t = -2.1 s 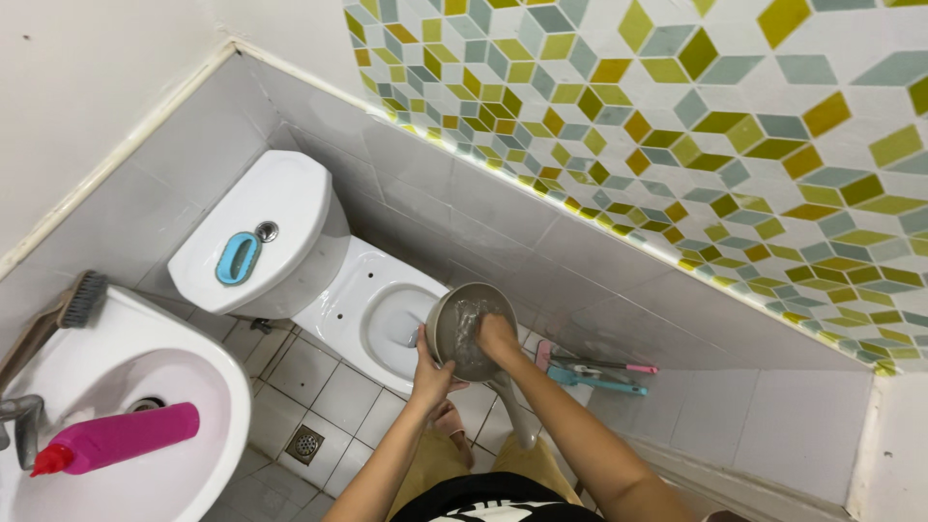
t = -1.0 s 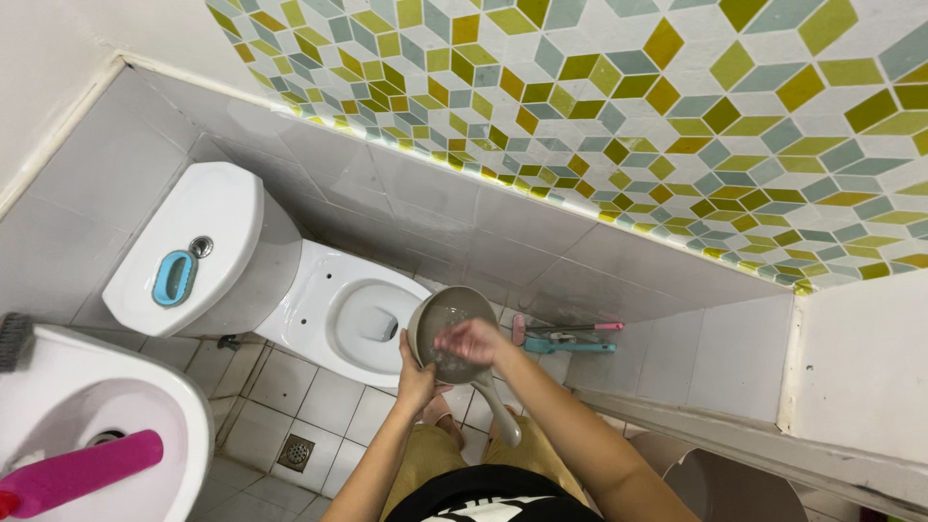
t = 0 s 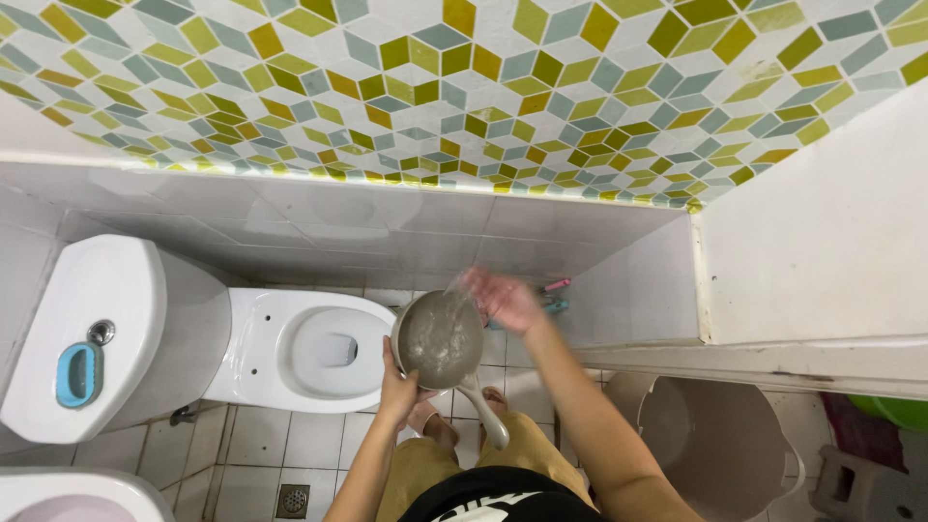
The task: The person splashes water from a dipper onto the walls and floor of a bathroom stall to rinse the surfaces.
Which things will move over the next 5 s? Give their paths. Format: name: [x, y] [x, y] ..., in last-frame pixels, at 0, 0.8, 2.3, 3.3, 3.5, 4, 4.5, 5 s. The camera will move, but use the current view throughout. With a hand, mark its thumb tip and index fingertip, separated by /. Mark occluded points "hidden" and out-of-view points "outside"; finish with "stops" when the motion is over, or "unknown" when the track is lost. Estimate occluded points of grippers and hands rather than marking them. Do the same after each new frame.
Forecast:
gray plastic water dipper: [439, 341] [492, 328] [531, 327] [525, 327] [509, 317] [534, 330] [526, 314] [564, 358]
left hand: [416, 372]/[382, 339] [467, 354]/[437, 315] [504, 349]/[482, 300] [494, 350]/[473, 305] [481, 341]/[457, 301] [506, 355]/[480, 308] [503, 342]/[471, 311] [531, 378]/[517, 335]
right hand: [495, 277]/[475, 270] [491, 319]/[477, 325] [522, 316]/[519, 315] [502, 331]/[495, 332] [621, 262]/[610, 241] [517, 332]/[518, 322] [629, 260]/[625, 248] [576, 402]/[567, 424]

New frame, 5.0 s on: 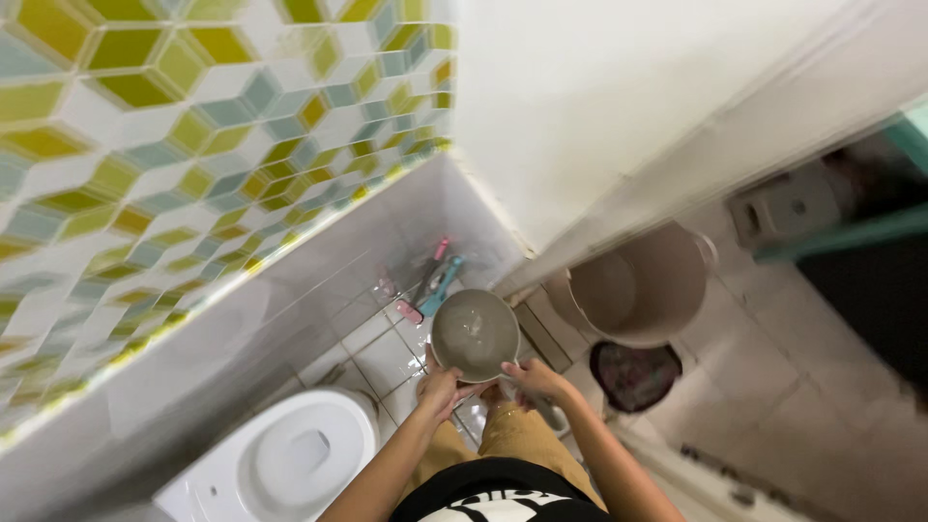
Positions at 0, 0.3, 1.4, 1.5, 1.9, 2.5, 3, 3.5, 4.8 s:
gray plastic water dipper: [476, 335] [581, 370] [626, 323] [621, 317] [636, 336] [640, 337] [695, 388] outside outside
large taupe plastic tub: [637, 287] [637, 287] [657, 309] [654, 302] [648, 330] [680, 335] [703, 337] [710, 426] hidden
cream door with metal knob: [703, 496] [703, 496] [703, 496] [703, 496] [703, 496] [703, 496] [703, 496] [703, 496] outside
left hand: [461, 372]/[430, 345] [555, 390]/[525, 363] [621, 399]/[591, 371] [620, 393]/[591, 365] [601, 407]/[570, 383] [608, 391]/[588, 358] [629, 381]/[618, 341] [573, 445]/[566, 431] outside
right hand: [505, 362]/[513, 383] [605, 415]/[601, 440] [642, 346]/[641, 351] [632, 340]/[634, 342] [630, 366]/[635, 365] [641, 369]/[635, 375] [684, 429]/[674, 433] outside outside

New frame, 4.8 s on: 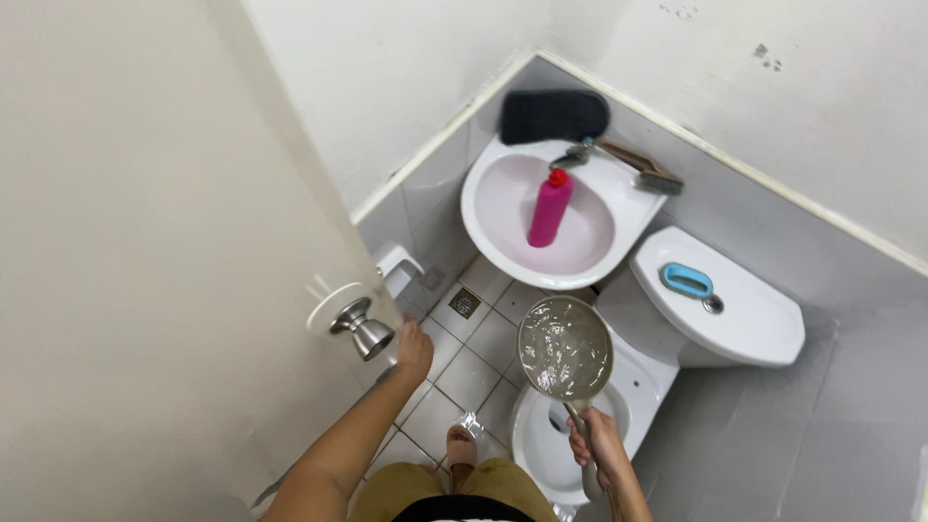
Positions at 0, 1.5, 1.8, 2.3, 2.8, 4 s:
gray plastic water dipper: [564, 349] [574, 281] [567, 292] [557, 295] [534, 308] [506, 304]
cream door with metal knob: [167, 290] [235, 511] outside outside [317, 455] [317, 455]
left hand: [422, 346]/[416, 336] [436, 422]/[411, 410] [439, 472]/[405, 471] outside [450, 363]/[456, 366] [486, 317]/[463, 303]
right hand: [584, 413]/[571, 424] [616, 332]/[611, 347] [612, 336]/[607, 352] [609, 327]/[608, 345] [590, 337]/[591, 353] [534, 255]/[515, 255]

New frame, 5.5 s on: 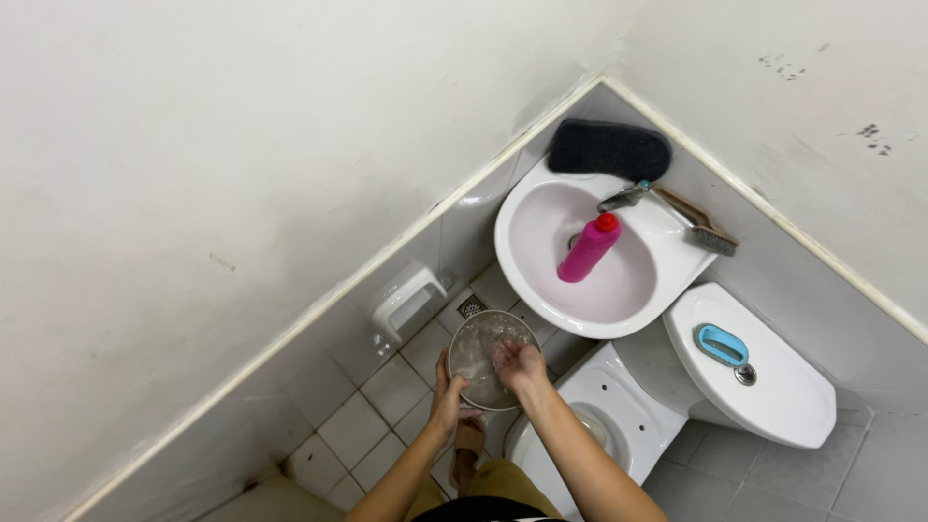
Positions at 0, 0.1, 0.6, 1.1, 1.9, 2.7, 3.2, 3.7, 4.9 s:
gray plastic water dipper: [493, 360] [494, 367] [457, 383] [430, 409] [431, 418] [457, 412] [441, 415] [423, 417] [372, 446]
left hand: [466, 381]/[445, 349] [464, 385]/[441, 355] [430, 408]/[407, 379] [401, 435]/[381, 405] [407, 448]/[381, 423] [441, 447]/[411, 424] [424, 455]/[395, 432] [411, 455]/[382, 436] [360, 473]/[343, 458]
right hand: [515, 341]/[507, 340] [514, 350]/[504, 348] [492, 308]/[482, 307] [465, 338]/[447, 326] [443, 354]/[422, 349] [444, 352]/[423, 353] [456, 379]/[445, 388] [401, 353]/[384, 362] [328, 401]/[303, 416]

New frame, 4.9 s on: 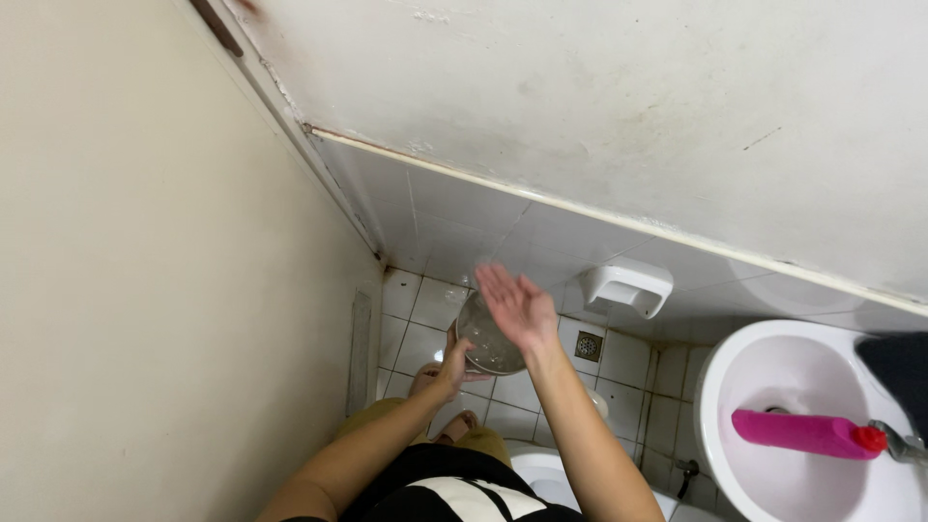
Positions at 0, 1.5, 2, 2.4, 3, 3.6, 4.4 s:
gray plastic water dipper: [492, 335] [515, 333] [498, 317] [499, 338] [511, 347] [505, 347] [509, 359]
left hand: [474, 342]/[462, 319] [486, 340]/[480, 324] [471, 334]/[461, 307] [472, 350]/[459, 325] [479, 360]/[468, 329] [480, 357]/[465, 328] [479, 369]/[468, 337]
right hand: [523, 282]/[494, 272] [534, 311]/[518, 301] [529, 293]/[509, 286] [523, 277]/[500, 262] [533, 343]/[520, 339] [529, 287]/[510, 277] [562, 327]/[543, 317]

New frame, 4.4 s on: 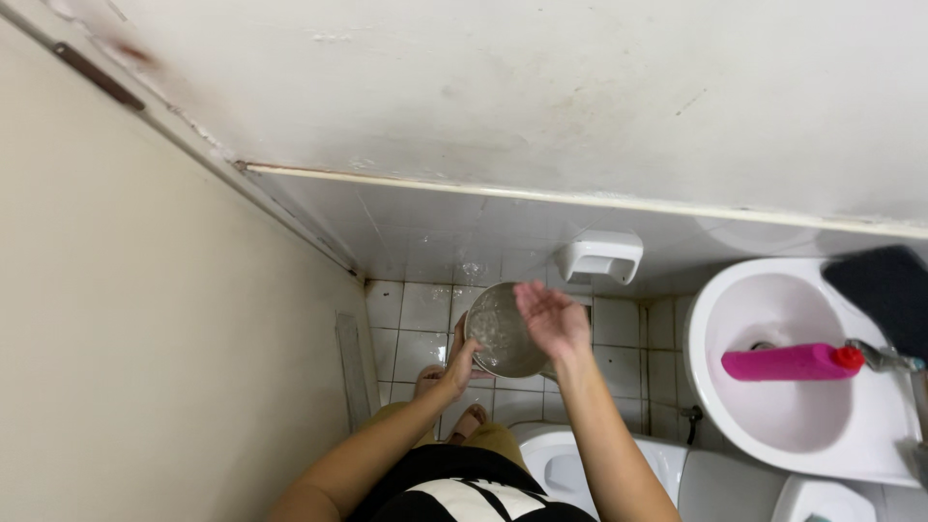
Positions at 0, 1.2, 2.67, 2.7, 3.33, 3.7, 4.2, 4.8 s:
gray plastic water dipper: [509, 331] [535, 356] [565, 359] [564, 359] [588, 339] [572, 354] [595, 358] [598, 362]
left hand: [480, 344]/[466, 314] [506, 362]/[494, 326] [535, 357]/[527, 323] [537, 356]/[529, 321] [559, 339]/[550, 301] [547, 351]/[534, 318] [569, 352]/[560, 317] [574, 358]/[560, 321]
right hand: [554, 290]/[535, 283] [597, 324]/[583, 308] [582, 349]/[570, 338] [594, 341]/[576, 330] [587, 345]/[580, 335] [708, 306]/[701, 283] [605, 354]/[599, 342] [765, 334]/[765, 310]

